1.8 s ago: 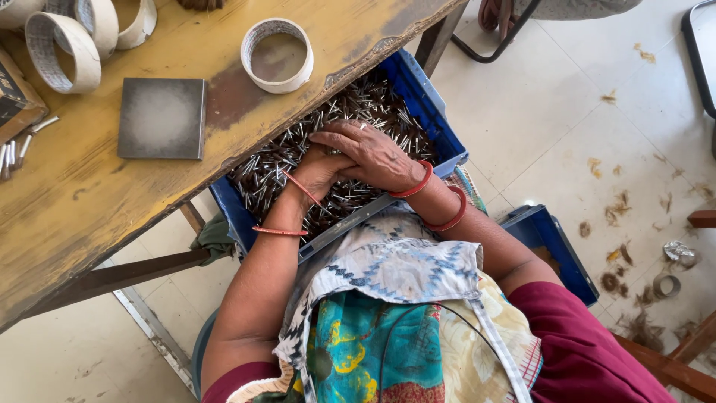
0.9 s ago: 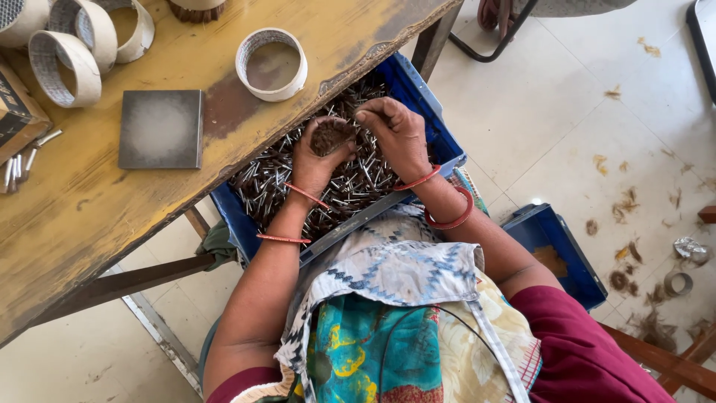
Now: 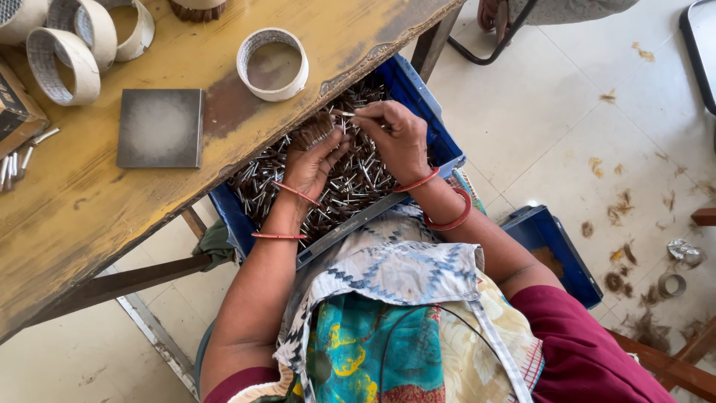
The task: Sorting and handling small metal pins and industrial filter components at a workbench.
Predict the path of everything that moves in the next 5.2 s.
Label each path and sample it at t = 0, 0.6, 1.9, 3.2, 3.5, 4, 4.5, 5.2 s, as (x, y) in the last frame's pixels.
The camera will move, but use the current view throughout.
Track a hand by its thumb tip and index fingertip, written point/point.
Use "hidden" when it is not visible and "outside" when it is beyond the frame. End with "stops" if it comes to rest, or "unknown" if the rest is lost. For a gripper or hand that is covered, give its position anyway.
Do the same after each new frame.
bundle of brown-bristled metal pins: (318, 133) (323, 141) (322, 134) (335, 150) (338, 144) (338, 157) (333, 154) (342, 121)
left hand: (339, 135)/(334, 117) (338, 141)/(324, 129) (347, 137)/(336, 120) (349, 151)/(350, 124) (356, 153)/(354, 132) (349, 156)/(347, 131) (353, 157)/(354, 132) (374, 184)/(324, 103)
right hand: (360, 118)/(362, 112) (328, 181)/(318, 149) (355, 124)/(354, 117) (329, 185)/(316, 118) (350, 126)/(351, 121) (333, 178)/(311, 127) (333, 179)/(309, 130) (329, 170)/(340, 157)

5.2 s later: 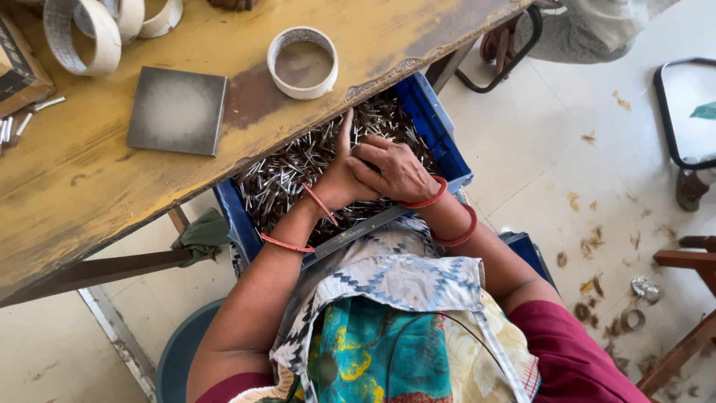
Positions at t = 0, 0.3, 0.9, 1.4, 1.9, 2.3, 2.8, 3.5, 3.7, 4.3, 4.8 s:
bundle of brown-bristled metal pins: (356, 127) (362, 107) (278, 54) (294, 54) stops
blue plastic crate of pins: (341, 174) (341, 174) (341, 174) (341, 174) (341, 174) (341, 174) (341, 174) (341, 174) (364, 170) (397, 169) (402, 171)
left hand: (387, 192)/(348, 108) (393, 191)/(388, 152) (397, 200)/(402, 190) (364, 170)/(355, 151) (360, 194)/(319, 126) (364, 201)/(338, 135) (371, 202)/(350, 135) (362, 141)/(359, 143) (363, 152)/(348, 152) (395, 193)/(381, 158) (393, 176)/(386, 139)
right hand: (349, 175)/(360, 162) (338, 83)/(356, 89) (252, 78)/(239, 19) (330, 147)/(319, 123) (365, 188)/(348, 122) (375, 199)/(363, 144) (383, 197)/(379, 145) (360, 187)/(369, 144) (382, 232)/(375, 200) (417, 237)/(415, 227) (393, 165)/(387, 142)

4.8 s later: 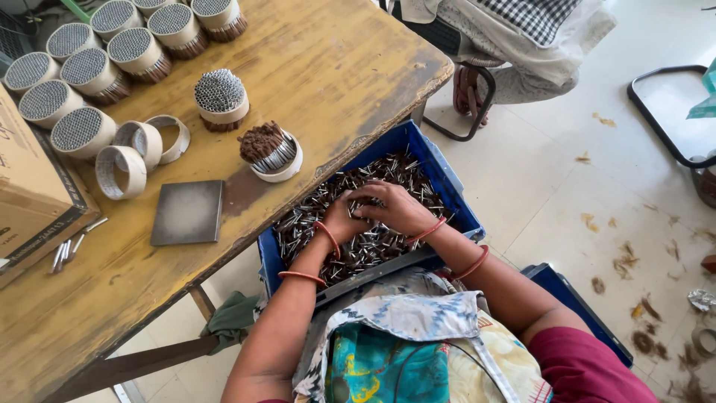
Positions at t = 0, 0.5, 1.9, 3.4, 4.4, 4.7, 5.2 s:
left hand: (372, 222)/(361, 191) (349, 182)/(363, 189) (358, 192)/(361, 190) (361, 191)/(361, 187) (357, 180)/(365, 184) (370, 203)/(369, 192) (369, 209)/(362, 201)
right hand: (358, 211)/(350, 194) (361, 213)/(356, 199) (368, 188)/(363, 181) (364, 187)/(356, 178) (343, 216)/(336, 202) (344, 215)/(335, 189) (346, 208)/(340, 201)

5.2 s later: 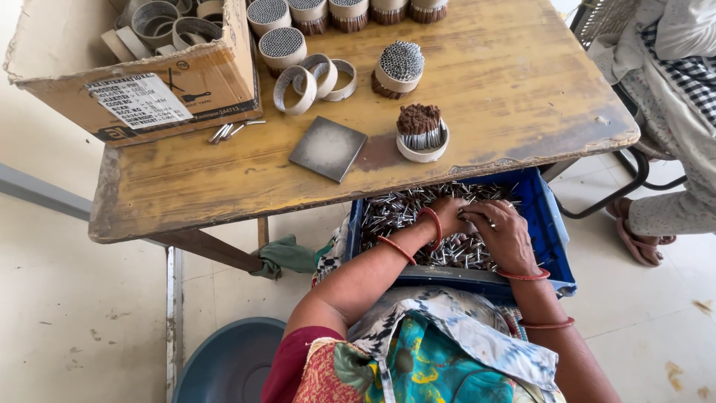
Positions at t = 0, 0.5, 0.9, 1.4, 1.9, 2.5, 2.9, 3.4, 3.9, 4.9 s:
left hand: (474, 229)/(470, 218) (482, 215)/(484, 209) (461, 190)/(464, 193) (470, 193)/(472, 199) (472, 223)/(466, 211) (476, 218)/(480, 217) (470, 226)/(475, 215) (477, 213)/(478, 209) (477, 215)/(478, 209) (476, 229)/(478, 216)
right hand: (472, 215)/(469, 207) (488, 205)/(485, 196) (456, 237)/(444, 219) (461, 220)/(464, 205) (472, 216)/(467, 206) (457, 227)/(475, 185) (474, 220)/(467, 205) (488, 210)/(485, 199) (482, 208)/(488, 189) (480, 207)/(485, 188)

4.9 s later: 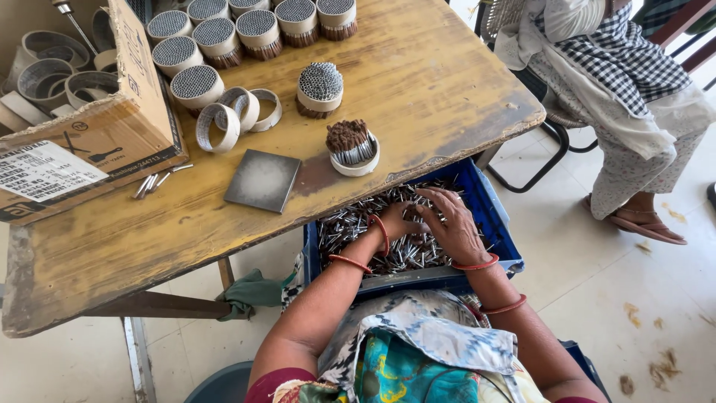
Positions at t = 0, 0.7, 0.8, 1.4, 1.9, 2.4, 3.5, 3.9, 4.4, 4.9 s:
left hand: (426, 229)/(426, 215) (416, 192)/(422, 194) (413, 192)/(417, 194) (420, 213)/(417, 206) (425, 215)/(429, 205) (419, 217)/(420, 209) (426, 255)/(424, 234) (429, 254)/(437, 222) (424, 248)/(423, 235) (428, 250)/(433, 213)
right hand: (420, 209)/(420, 191) (432, 203)/(431, 191) (426, 208)/(423, 198) (416, 217)/(434, 169) (404, 236)/(416, 182) (418, 219)/(412, 210) (392, 164)/(356, 138) (345, 139)/(312, 124) (392, 73)/(346, 73) (303, 88)/(275, 97)

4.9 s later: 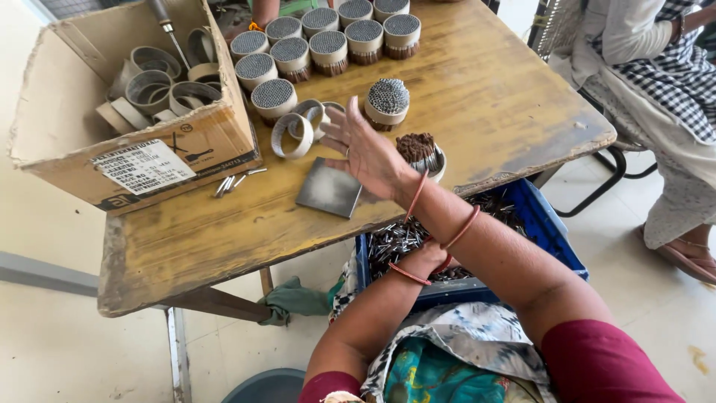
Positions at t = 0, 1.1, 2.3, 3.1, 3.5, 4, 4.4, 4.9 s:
small bunch of brown-bristled metal pins: hidden hidden hidden hidden (444, 227) (434, 246) hidden hidden
left hand: (462, 265)/(469, 228) (455, 260)/(458, 226) (464, 264)/(464, 251) (467, 267)/(465, 247) (460, 242)/(456, 222) (447, 224)/(449, 213) (438, 211)/(434, 203) (441, 216)/(443, 217)
right hand: (355, 105)/(324, 112) (304, 220)/(293, 180) (423, 52)/(415, 75) (446, 156)/(421, 158) (474, 216)/(469, 210) (437, 260)/(439, 210) (438, 264)/(435, 224) (439, 259)/(432, 248)

